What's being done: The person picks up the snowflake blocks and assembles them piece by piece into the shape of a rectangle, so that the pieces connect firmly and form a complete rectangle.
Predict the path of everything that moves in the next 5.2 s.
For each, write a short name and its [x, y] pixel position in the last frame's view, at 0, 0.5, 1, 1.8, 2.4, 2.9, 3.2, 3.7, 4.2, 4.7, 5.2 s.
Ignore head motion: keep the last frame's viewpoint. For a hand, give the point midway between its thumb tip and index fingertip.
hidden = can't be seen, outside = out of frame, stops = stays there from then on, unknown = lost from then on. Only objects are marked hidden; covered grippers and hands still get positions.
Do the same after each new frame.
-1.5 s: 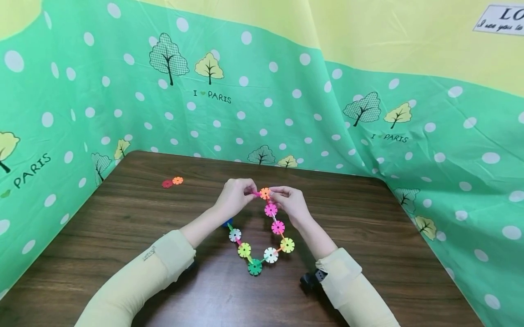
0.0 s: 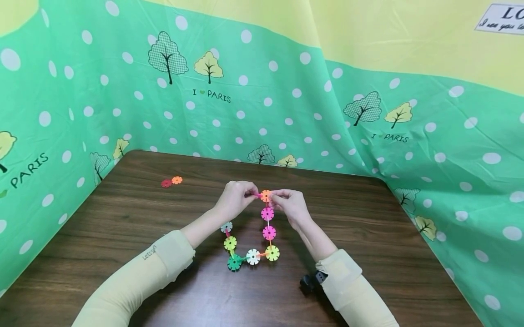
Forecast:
orange snowflake block: [177, 180] [177, 180] [177, 180] [177, 180] [177, 180] [178, 182] [178, 185] [183, 182] [197, 181] [216, 187] [231, 193]
left hand: [266, 196] [267, 196] [246, 181] [203, 171] [188, 180] [186, 184] [187, 185] [193, 185] [207, 179] [225, 185] [238, 190]

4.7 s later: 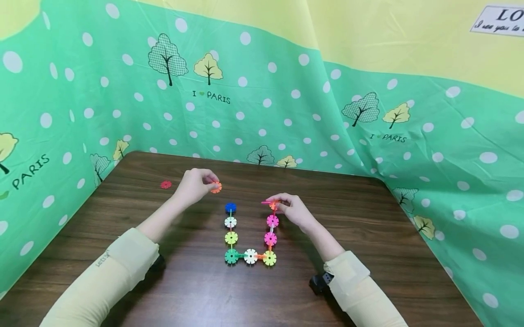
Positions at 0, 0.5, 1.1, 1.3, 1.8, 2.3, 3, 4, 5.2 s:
orange snowflake block: [216, 187] [231, 193] [246, 199] [250, 199] [254, 199] [254, 199] [253, 201] [256, 200] [261, 199]
left hand: [225, 185] [238, 191] [253, 197] [256, 197] [260, 197] [260, 197] [260, 199] [237, 193] [179, 181]

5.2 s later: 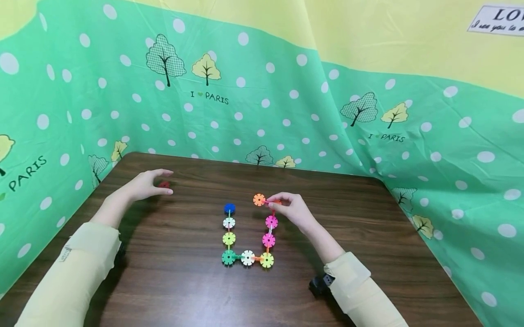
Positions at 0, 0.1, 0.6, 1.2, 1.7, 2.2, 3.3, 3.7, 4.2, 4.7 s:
red snowflake block: [165, 185] [165, 185] [165, 185] [166, 188] [167, 189] [169, 189] [206, 184] [221, 185] [236, 192] [245, 195]
left hand: [178, 182] [176, 183] [166, 187] [167, 189] [174, 189] [175, 189] [213, 182] [227, 185] [242, 193] [251, 196]

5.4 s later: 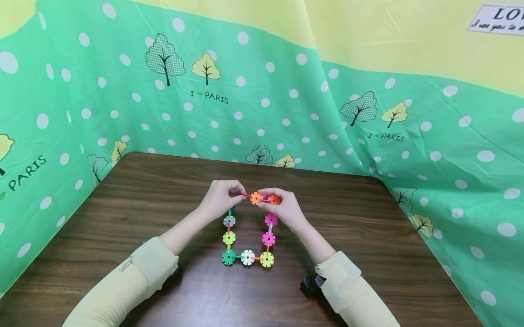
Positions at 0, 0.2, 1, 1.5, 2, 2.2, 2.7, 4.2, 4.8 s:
multicolored snowflake block frame: [250, 233] [250, 233] [251, 233] [250, 234] [252, 234] [252, 236] [252, 232] [256, 226] [260, 222]
orange snowflake block: [256, 198] [257, 198] [257, 199] [257, 199] [260, 200] [259, 202] [260, 201] [264, 197] [272, 194]
red snowflake block: [247, 196] [248, 196] [248, 197] [248, 196] [251, 196] [250, 198] [251, 198] [255, 195] [265, 190]
left hand: [254, 197] [254, 198] [257, 200] [255, 198] [241, 202] [242, 204] [245, 197] [249, 193] [243, 226]
right hand: [266, 200] [265, 200] [262, 201] [263, 201] [267, 202] [266, 203] [264, 201] [268, 195] [278, 191]

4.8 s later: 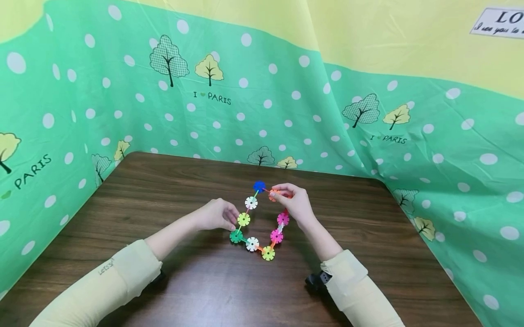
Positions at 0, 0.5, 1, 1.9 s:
orange snowflake block: [274, 195] [275, 196] [278, 204] [278, 212]
red snowflake block: [267, 191] [269, 191] [274, 196] [278, 204]
left hand: [245, 226] [240, 231] [235, 215] [239, 199]
right hand: [280, 192] [282, 195] [285, 202] [287, 211]

